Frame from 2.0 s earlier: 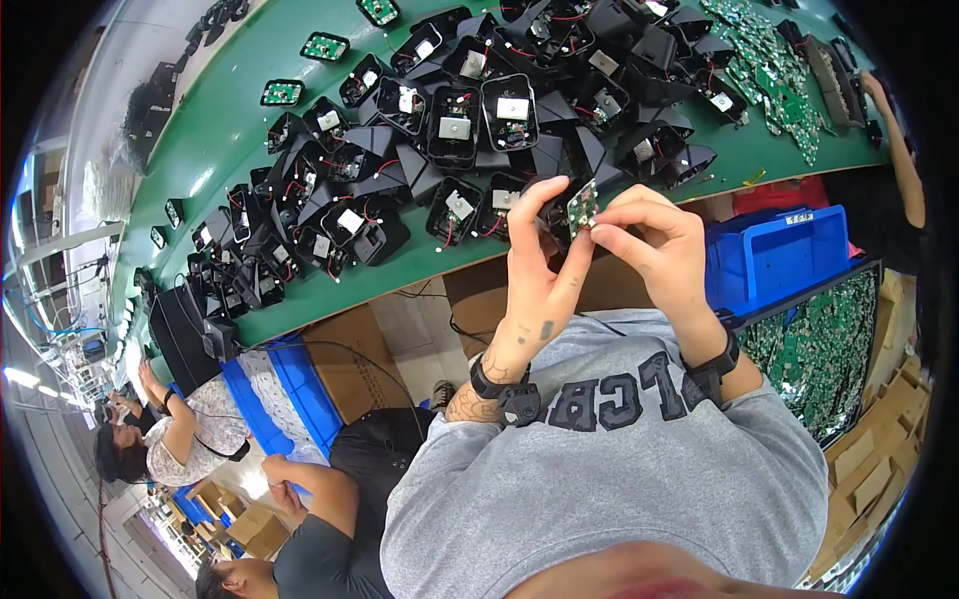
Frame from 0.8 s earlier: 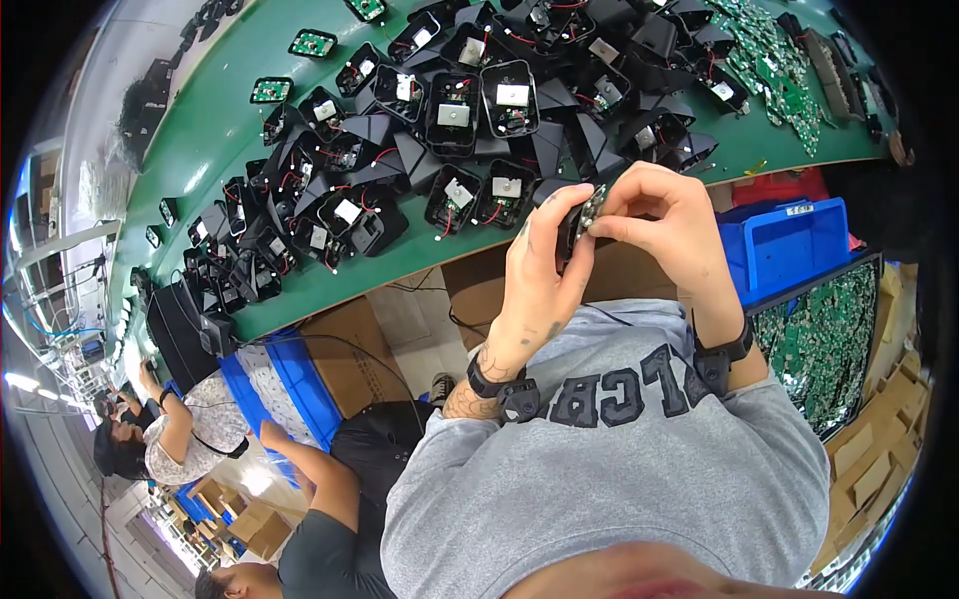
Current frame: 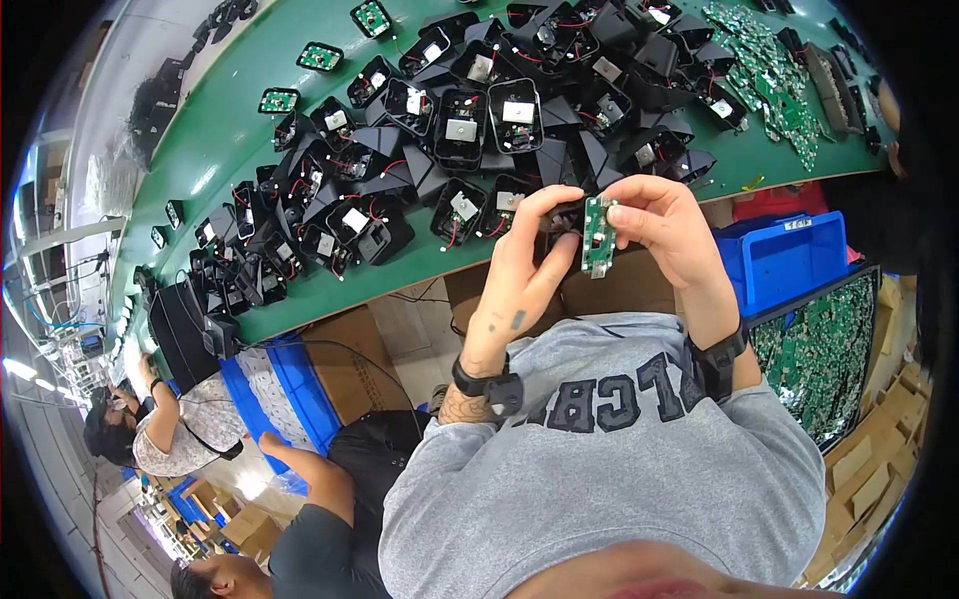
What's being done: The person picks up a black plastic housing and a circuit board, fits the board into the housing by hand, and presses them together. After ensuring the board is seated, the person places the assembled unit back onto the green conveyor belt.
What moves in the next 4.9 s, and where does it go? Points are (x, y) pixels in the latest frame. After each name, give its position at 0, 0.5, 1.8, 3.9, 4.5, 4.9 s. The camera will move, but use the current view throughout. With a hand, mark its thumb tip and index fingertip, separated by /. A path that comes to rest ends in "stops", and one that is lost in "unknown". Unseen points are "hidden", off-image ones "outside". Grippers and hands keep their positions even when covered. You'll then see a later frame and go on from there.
black plastic housing: (560, 225) (571, 233) (407, 104) hidden (259, 16) (259, 16)
green circuit board: (598, 235) (587, 229) (407, 101) hidden (258, 13) (258, 13)
black plastic housing: hidden hidden outside outside (461, 62) (502, 69)
green circuit board: hidden hidden hidden hidden (797, 95) (633, 76)
left hand: (571, 235)/(570, 186) (575, 250)/(558, 165) (434, 130)/(406, 62) outside (460, 65)/(435, 31) (498, 76)/(469, 28)
right hand: (612, 214)/(602, 198) (600, 221)/(607, 195) (688, 183)/(681, 149) (716, 109)/(722, 100) (810, 90)/(812, 90) (624, 40)/(615, 36)

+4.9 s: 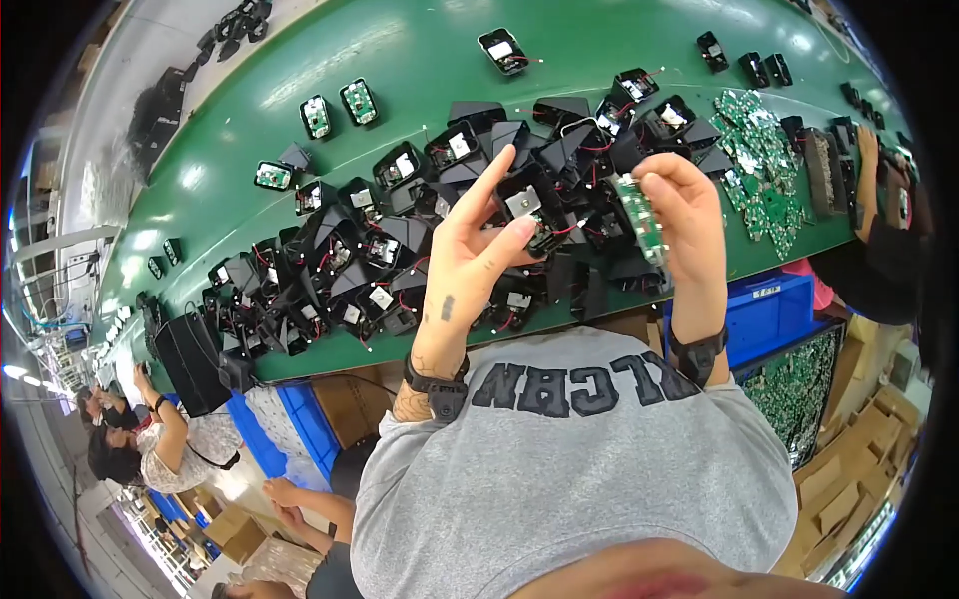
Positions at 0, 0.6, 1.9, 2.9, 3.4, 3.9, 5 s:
black plastic housing: (530, 208) (555, 218) (533, 243) (550, 260) (530, 245) (558, 235) (580, 217)
green circuit board: (640, 217) (582, 229) (570, 216) (582, 233) (581, 236) (576, 232) (581, 216)
left hand: (528, 225)/(503, 153) (556, 228)/(535, 158) (558, 228)/(538, 204) (562, 249)/(557, 230) (554, 254)/(532, 200) (553, 229)/(561, 179) (573, 238)/(561, 172)
right hand: (640, 181)/(632, 172) (596, 201)/(593, 187) (578, 243)/(583, 232) (579, 248)/(588, 224) (592, 234)/(591, 224) (584, 238)/(592, 195) (591, 220)/(580, 169)

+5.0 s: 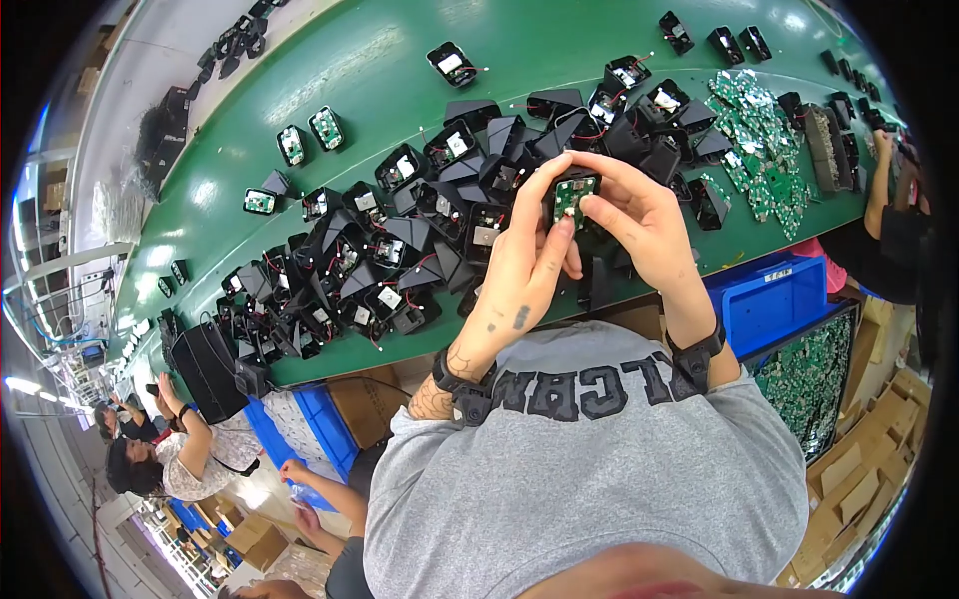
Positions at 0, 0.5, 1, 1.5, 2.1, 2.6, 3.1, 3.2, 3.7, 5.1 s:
black plastic housing: (572, 202) (593, 213) (598, 207) (444, 70) (387, 103) (337, 138) stops
green circuit board: (572, 201) (594, 210) (597, 204) (440, 70) (384, 103) (335, 139) stops
black plastic housing: (451, 64) (451, 64) (451, 64) (451, 64) (435, 70) (475, 85) (550, 187) (551, 189) (559, 197) (581, 195)
green circuit board: hidden hidden hidden hidden hidden (772, 143) (610, 245) (609, 243) (611, 236) (607, 198)
left hand: (570, 225)/(554, 162) (572, 232)/(560, 168) (572, 229)/(565, 171) (424, 100)/(400, 58) (430, 68)/(406, 68) (468, 76)/(474, 58) (549, 173)/(555, 145) unknown
right hand: (586, 206)/(573, 157) (596, 212)/(579, 167) (590, 212)/(578, 171) (728, 130)/(725, 112) (741, 145)/(737, 126) (766, 135)/(771, 131) (621, 235)/(627, 217) (620, 240)/(627, 222) (626, 228)/(629, 210) (627, 191)/(627, 181)

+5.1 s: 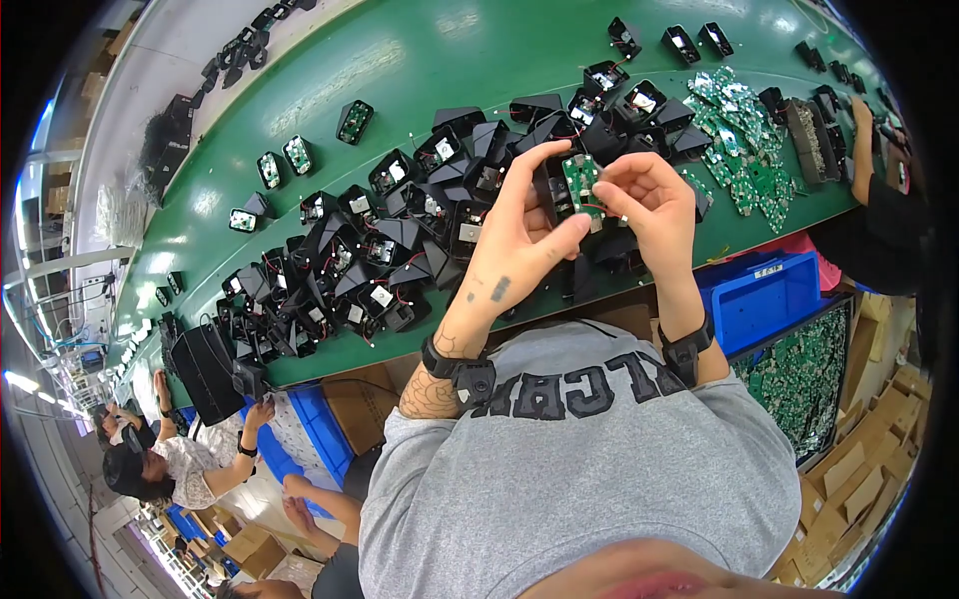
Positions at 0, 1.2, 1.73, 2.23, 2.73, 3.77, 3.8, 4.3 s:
black plastic housing: (560, 189) (547, 187) (543, 196) (555, 201) (565, 209) (527, 209) (526, 206) (546, 199)
green circuit board: (584, 190) (561, 177) (561, 183) (575, 180) (590, 175) (542, 212) (543, 210) (549, 198)
left hand: (581, 214)/(563, 149) (572, 202)/(544, 145) (557, 213)/(542, 153) (563, 220)/(559, 154) (563, 239)/(578, 176) (532, 219)/(540, 170) (532, 217)/(538, 163) (549, 222)/(541, 152)
right hand: (604, 184)/(604, 175) (594, 209)/(593, 191) (581, 208)/(582, 192) (590, 215)/(591, 205) (595, 228)/(603, 217) (565, 223)/(563, 207) (563, 222)/(565, 204) (569, 214)/(585, 202)

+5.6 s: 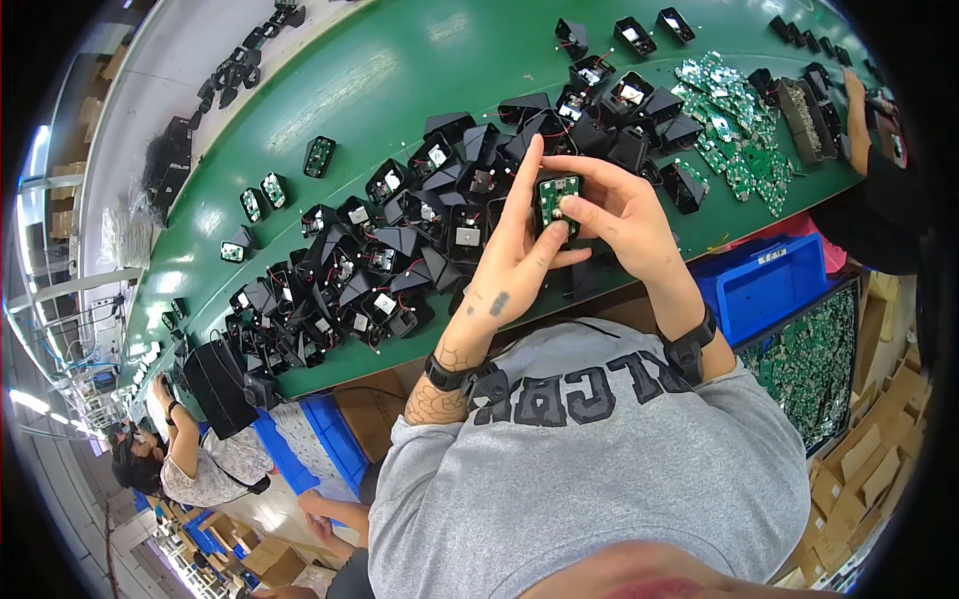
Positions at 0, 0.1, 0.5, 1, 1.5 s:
left hand: (563, 225)/(535, 145) (564, 223)/(535, 140) (574, 236)/(540, 149) (578, 240)/(545, 149) (579, 245)/(536, 154)

